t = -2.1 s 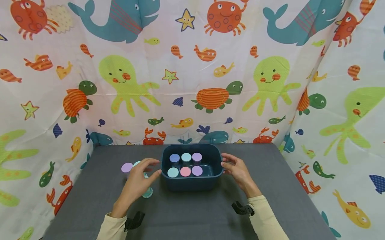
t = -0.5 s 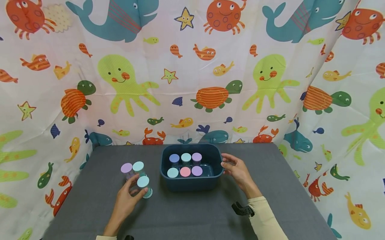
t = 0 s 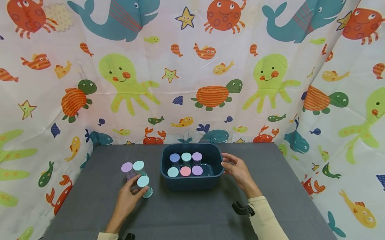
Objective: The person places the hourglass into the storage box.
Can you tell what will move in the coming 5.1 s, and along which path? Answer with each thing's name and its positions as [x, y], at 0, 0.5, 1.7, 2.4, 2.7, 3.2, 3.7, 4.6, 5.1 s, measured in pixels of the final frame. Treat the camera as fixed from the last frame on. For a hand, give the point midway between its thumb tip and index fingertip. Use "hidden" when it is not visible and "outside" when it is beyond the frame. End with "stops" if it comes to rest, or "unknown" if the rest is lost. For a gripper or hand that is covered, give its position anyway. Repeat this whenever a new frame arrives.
teal hourglass: [145, 186] [144, 187] [145, 178] [155, 166] [163, 161] [179, 155] [195, 153] [209, 160] [209, 160]
left hand: [147, 180] [147, 180] [147, 171] [157, 159] [164, 155] [182, 149] [197, 147] [213, 155] [213, 155]

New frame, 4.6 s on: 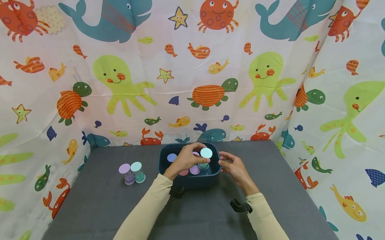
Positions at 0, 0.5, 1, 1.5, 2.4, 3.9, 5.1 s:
teal hourglass: [205, 159] [206, 158] [206, 165] [207, 169] stops
left hand: [209, 154] [210, 154] [210, 162] [210, 167] [209, 169] [173, 159] [136, 164]

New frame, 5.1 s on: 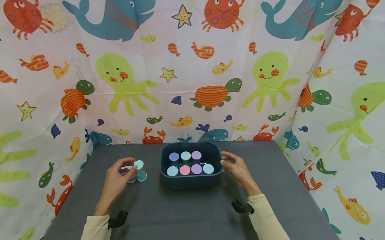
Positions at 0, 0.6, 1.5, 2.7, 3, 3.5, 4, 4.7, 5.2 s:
purple hourglass: [129, 173] [129, 173] [129, 173] [126, 175] [119, 172] [120, 167] [131, 160] [163, 148] [185, 147]
left hand: [138, 162] [128, 162] [128, 166] [127, 168] [120, 166] [120, 160] [132, 152] [165, 140] [188, 140]

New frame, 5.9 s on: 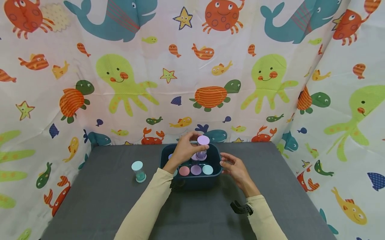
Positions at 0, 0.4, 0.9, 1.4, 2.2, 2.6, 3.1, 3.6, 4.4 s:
purple hourglass: [202, 147] [206, 149] [208, 151] [208, 153] [206, 157] stops
left hand: [206, 140] [210, 143] [213, 146] [212, 148] [210, 153] stops

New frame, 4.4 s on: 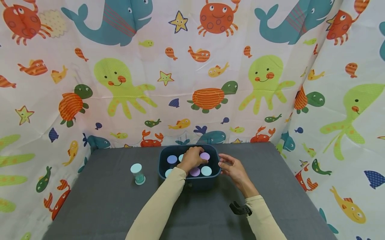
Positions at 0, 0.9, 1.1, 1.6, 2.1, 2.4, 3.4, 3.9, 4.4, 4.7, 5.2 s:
teal hourglass: [138, 174] [138, 174] [138, 174] [138, 174] [138, 174] [138, 174] [138, 173] [138, 173] [136, 171] [137, 167] [141, 161]
left hand: [207, 156] [201, 149] [198, 148] [185, 151] [166, 155] [156, 157] [139, 165] [140, 167] [137, 164] [139, 159] [143, 152]

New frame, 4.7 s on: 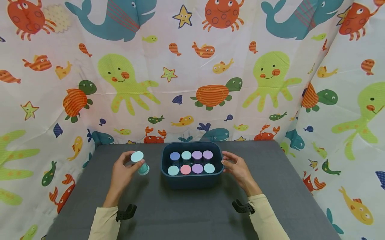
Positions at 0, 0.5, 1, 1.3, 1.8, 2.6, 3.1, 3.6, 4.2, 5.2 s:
teal hourglass: [140, 163] [145, 158] [160, 152] [171, 152] [185, 151] [190, 153] [190, 152] [188, 154] [190, 160] [189, 164]
left hand: [142, 155] [147, 149] [161, 143] [173, 143] [187, 143] [193, 144] [192, 143] [192, 148] [194, 155] [193, 160]

